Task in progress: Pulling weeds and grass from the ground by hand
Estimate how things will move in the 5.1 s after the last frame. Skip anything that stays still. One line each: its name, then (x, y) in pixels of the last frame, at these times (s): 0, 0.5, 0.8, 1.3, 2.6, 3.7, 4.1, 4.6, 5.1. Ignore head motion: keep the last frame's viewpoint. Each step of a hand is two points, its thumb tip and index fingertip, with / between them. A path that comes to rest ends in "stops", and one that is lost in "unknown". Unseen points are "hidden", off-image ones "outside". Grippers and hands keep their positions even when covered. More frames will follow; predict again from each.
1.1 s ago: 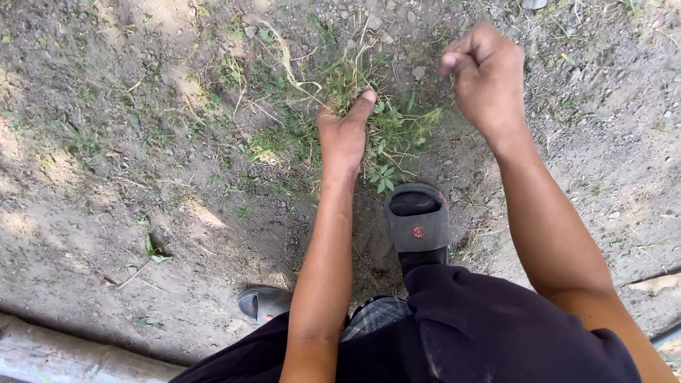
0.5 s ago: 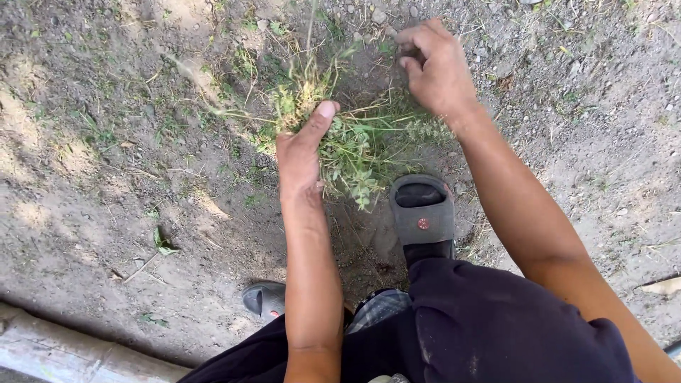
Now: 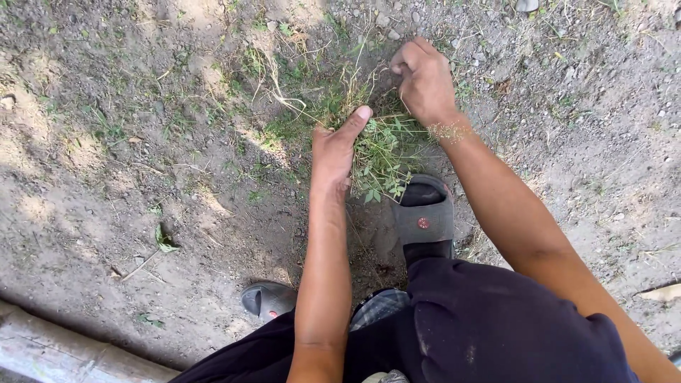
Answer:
bunch of green weeds and grass: (356, 130) (351, 129) (344, 130) (325, 119) (281, 135) (303, 127) (284, 130) (280, 115) (285, 115)
left hand: (370, 115)/(363, 123) (356, 112)/(332, 124) (347, 113)/(304, 138) (318, 96)/(316, 116) (281, 122)/(293, 134) (300, 108)/(271, 117) (280, 106)/(282, 112) (280, 96)/(252, 102) (282, 96)/(249, 113)
right hand: (409, 60)/(396, 70) (380, 40)/(380, 34) (381, 42)/(380, 59) (364, 72)/(352, 59) (291, 154)/(275, 156) (370, 36)/(354, 55) (286, 126)/(279, 121) (356, 58)/(330, 49) (336, 42)/(331, 45)

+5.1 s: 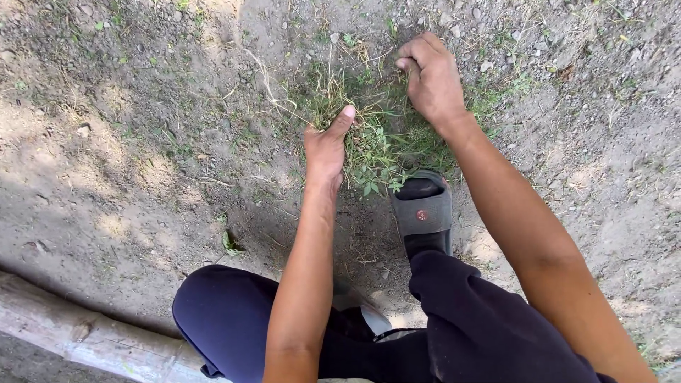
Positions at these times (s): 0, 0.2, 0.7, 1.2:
bunch of green weeds and grass: (351, 129) (349, 131) (318, 136) (309, 158)
left hand: (355, 114)/(312, 128) (349, 116)/(305, 132) (305, 132)/(312, 137) (309, 144)/(283, 138)
right hand: (401, 56)/(397, 58) (389, 59)/(375, 63) (325, 140)/(307, 107) (348, 87)/(341, 72)

